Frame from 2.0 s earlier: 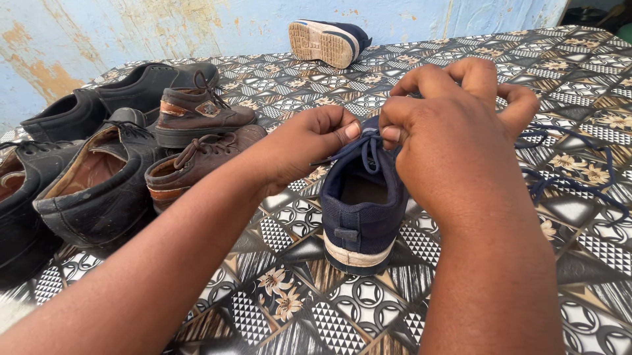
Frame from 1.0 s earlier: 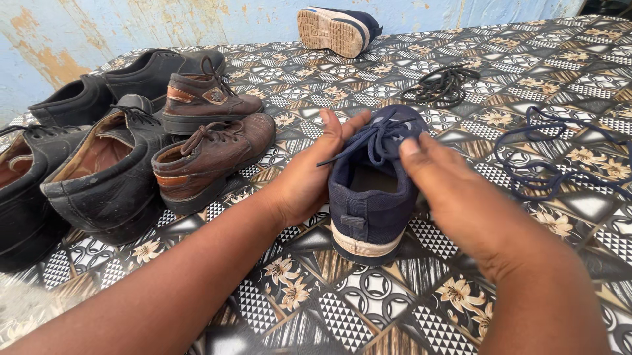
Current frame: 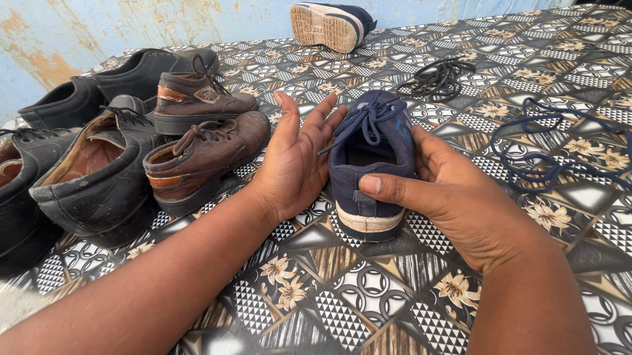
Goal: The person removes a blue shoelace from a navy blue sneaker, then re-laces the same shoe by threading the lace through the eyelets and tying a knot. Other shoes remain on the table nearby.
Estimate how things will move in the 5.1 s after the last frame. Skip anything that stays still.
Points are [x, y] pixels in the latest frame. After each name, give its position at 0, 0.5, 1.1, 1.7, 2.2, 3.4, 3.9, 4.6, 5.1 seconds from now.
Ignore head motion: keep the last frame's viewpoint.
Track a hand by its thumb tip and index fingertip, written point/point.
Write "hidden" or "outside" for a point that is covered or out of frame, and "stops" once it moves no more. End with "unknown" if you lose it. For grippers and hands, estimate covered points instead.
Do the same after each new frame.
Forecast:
navy blue sneaker: [371, 165] [370, 138] [354, 106] [311, 85] [257, 52] [271, 53] stops
navy blue sneaker: [332, 27] [332, 27] [332, 27] [332, 27] [332, 27] [311, 23] [317, 29] [359, 116] [345, 143]
left hand: [274, 92]/[340, 97] [355, 130]/[329, 62] [357, 180]/[417, 132] [328, 124]/[348, 112] [303, 96]/[311, 80] [359, 39]/[329, 22] [356, 25]/[328, 9] [370, 144]/[341, 120] [320, 105]/[332, 81]
right hand: [370, 184]/[384, 139] [387, 151]/[396, 130] [388, 145]/[384, 141] [399, 157]/[383, 132] [389, 151]/[389, 128] [378, 146]/[388, 130] [382, 144]/[388, 130] [409, 116]/[413, 116] [383, 121]/[382, 114]

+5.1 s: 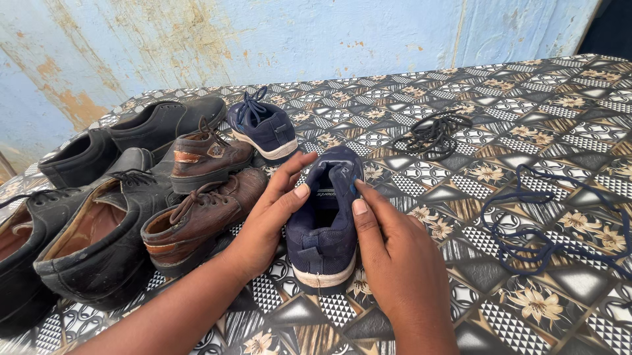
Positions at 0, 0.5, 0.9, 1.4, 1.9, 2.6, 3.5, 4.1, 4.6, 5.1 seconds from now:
navy blue sneaker: [326, 219] [324, 220] [324, 222] [319, 222] [316, 222] [328, 215] [321, 248] [321, 249] [313, 255] [332, 250]
blue shoelace: [554, 225] [554, 225] [559, 218] [551, 229] [518, 215] [556, 236] [542, 234] [539, 233] [547, 242] [553, 241]
left hand: [298, 188]/[314, 157] [300, 189]/[323, 168] [302, 189]/[325, 170] [292, 184]/[322, 156] [292, 205]/[289, 162] [287, 223]/[288, 179] [321, 201]/[340, 188] [342, 193]/[335, 188] [336, 195]/[341, 195] [340, 177]/[341, 181]
right hand: [361, 201]/[364, 187] [548, 278]/[565, 260] [466, 248]/[479, 237] [438, 209]/[431, 197] [371, 172]/[380, 176] [382, 174]/[377, 151] [365, 192]/[362, 191] [364, 190]/[356, 191] [294, 203]/[342, 197] [361, 190]/[365, 188]

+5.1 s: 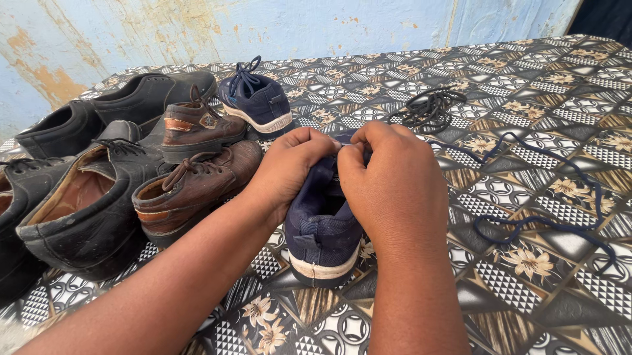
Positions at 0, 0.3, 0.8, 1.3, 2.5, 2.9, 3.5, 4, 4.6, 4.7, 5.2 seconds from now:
navy blue sneaker: [325, 212] [327, 201] [323, 205] [323, 205] [313, 209] [303, 217] [299, 216] [298, 219] [297, 214] [294, 209] [294, 209]
blue shoelace: [538, 195] [529, 189] [519, 192] [524, 194] [509, 196] [508, 199] [506, 204] [514, 203] [517, 203] [518, 204] [504, 197]
left hand: [332, 143]/[333, 147] [275, 130]/[275, 129] [299, 94]/[303, 87] [325, 116]/[335, 105] [306, 150]/[317, 149] [296, 153]/[309, 153] [317, 152]/[329, 145] [318, 154]/[329, 149] [298, 136]/[302, 139] [275, 120]/[280, 126] [229, 86]/[217, 77]
right hand: [353, 151]/[358, 151] [376, 138]/[362, 142] [318, 125]/[331, 82] [390, 87]/[388, 81] [341, 139]/[343, 135] [339, 151]/[341, 148] [336, 155]/[340, 152] [338, 157]/[339, 163] [331, 128]/[345, 138] [293, 130]/[320, 135] [280, 145]/[344, 118]

